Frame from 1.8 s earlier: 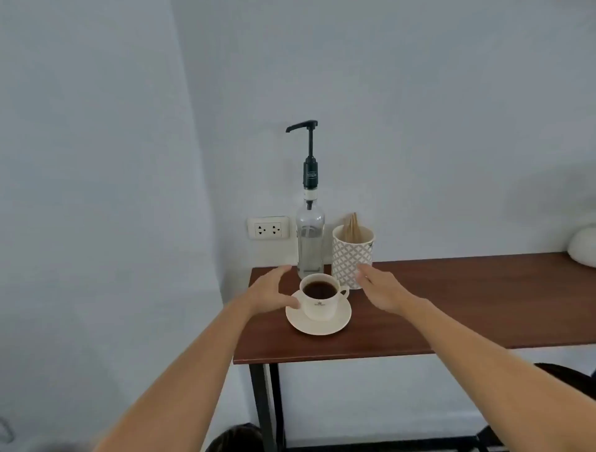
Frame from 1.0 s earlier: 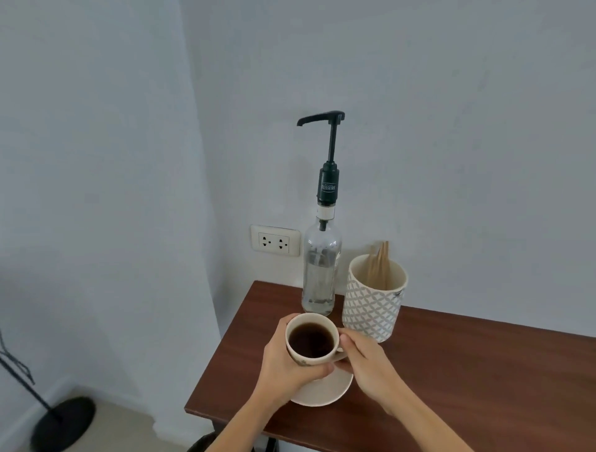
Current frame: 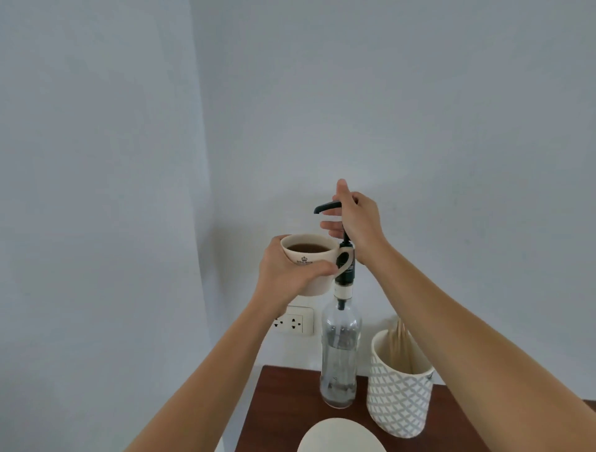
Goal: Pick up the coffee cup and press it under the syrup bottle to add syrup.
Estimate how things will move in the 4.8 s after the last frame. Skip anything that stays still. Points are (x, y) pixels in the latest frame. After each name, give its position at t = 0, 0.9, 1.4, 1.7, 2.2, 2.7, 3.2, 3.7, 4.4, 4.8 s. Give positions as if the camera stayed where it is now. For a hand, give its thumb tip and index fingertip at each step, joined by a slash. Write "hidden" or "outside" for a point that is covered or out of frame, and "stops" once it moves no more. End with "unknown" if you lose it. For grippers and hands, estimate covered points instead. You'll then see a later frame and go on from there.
white coffee cup: (310, 262) (310, 244) (310, 247) (310, 248) (310, 246) (310, 244) (310, 245) (310, 247) (312, 245) (320, 280)
left hand: (338, 268)/(305, 240) (337, 247)/(312, 225) (334, 249)/(314, 228) (334, 251)/(316, 229) (335, 247)/(313, 227) (335, 247)/(314, 225) (334, 249)/(318, 228) (333, 251)/(316, 231) (336, 248)/(317, 229) (347, 291)/(315, 254)
right hand: (340, 182)/(332, 203) (341, 201)/(328, 216) (343, 202)/(331, 218) (341, 204)/(334, 219) (339, 200)/(332, 214) (340, 199)/(333, 215) (341, 201)/(333, 217) (342, 205)/(338, 220) (342, 185)/(337, 205) (363, 254)/(340, 270)

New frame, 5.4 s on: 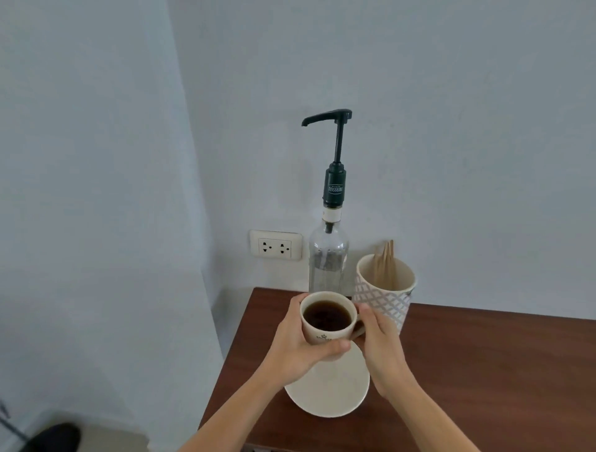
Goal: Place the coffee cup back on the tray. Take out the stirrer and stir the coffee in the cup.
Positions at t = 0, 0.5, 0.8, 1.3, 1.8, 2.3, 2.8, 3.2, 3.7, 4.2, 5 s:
white coffee cup: (328, 322) (322, 354) stops
wooden stirrer: hidden hidden hidden hidden (348, 329) (335, 330) (345, 317) (347, 324) (335, 314) (334, 325) (361, 315)
left hand: (346, 345)/(321, 299) (350, 385)/(324, 325) (349, 384)/(316, 323) stops
right hand: (362, 303)/(336, 304) (356, 338)/(333, 334) (386, 274)/(380, 271) (378, 258)/(380, 258) (356, 304)/(352, 322) (339, 310)/(334, 327) (344, 296)/(343, 311) (348, 296)/(348, 316) (338, 297)/(333, 313) (340, 300)/(335, 321) (372, 294)/(361, 310)

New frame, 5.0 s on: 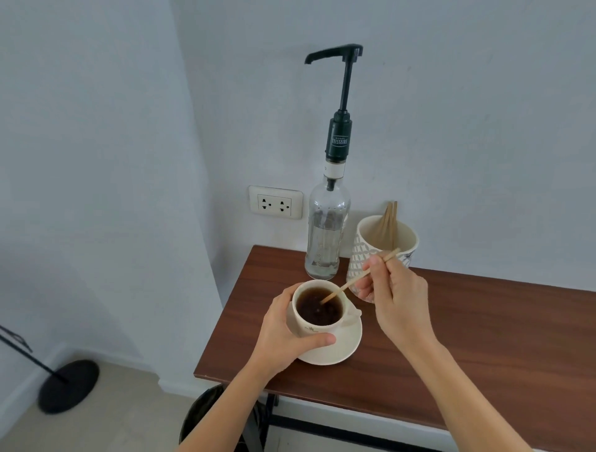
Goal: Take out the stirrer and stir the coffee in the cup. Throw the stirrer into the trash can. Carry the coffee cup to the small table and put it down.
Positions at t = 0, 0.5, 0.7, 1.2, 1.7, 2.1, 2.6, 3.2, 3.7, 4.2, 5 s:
white coffee cup: (319, 309) (319, 309) (319, 309) (319, 309) (319, 309) (319, 309) (319, 309) (319, 309) (317, 334) (308, 370) outside
white saucer: (325, 333) (325, 333) (325, 333) (325, 333) (325, 333) (325, 333) (325, 333) (321, 326) (317, 351) (308, 387) outside
wooden stirrer: (359, 277) (372, 276) (384, 267) (211, 293) (178, 363) hidden hidden hidden hidden hidden hidden
left hand: (339, 338)/(315, 285) (322, 317)/(301, 282) (287, 284)/(285, 275) (140, 251)/(137, 242) (152, 235)/(129, 233) (150, 232)/(130, 233) (184, 255)/(175, 235) (303, 339)/(288, 296) (296, 365)/(290, 313) (282, 404)/(282, 340) outside
right hand: (373, 257)/(361, 272) (392, 259)/(373, 270) (416, 250)/(392, 261) (238, 288)/(214, 290) (185, 353)/(180, 361) (195, 355)/(207, 350) (209, 306)/(206, 300) (351, 341)/(361, 329) (341, 372)/(348, 345) (325, 411)/(345, 383) outside

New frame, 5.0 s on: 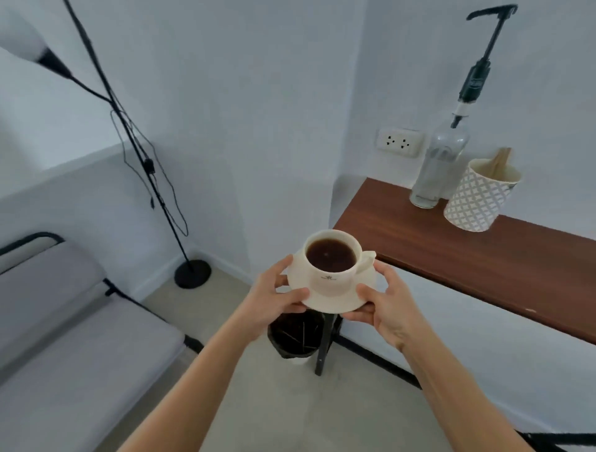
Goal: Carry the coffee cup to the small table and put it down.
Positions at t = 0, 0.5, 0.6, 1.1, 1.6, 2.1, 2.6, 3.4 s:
white coffee cup: (332, 262) (110, 373) (17, 430) outside outside outside outside outside
white saucer: (332, 280) (126, 390) (43, 446) outside outside outside outside outside
left hand: (309, 293)/(297, 256) (73, 450)/(54, 390) outside outside outside outside outside outside
right hand: (357, 288)/(361, 262) (159, 390)/(161, 345) (83, 441)/(91, 387) outside outside outside outside outside

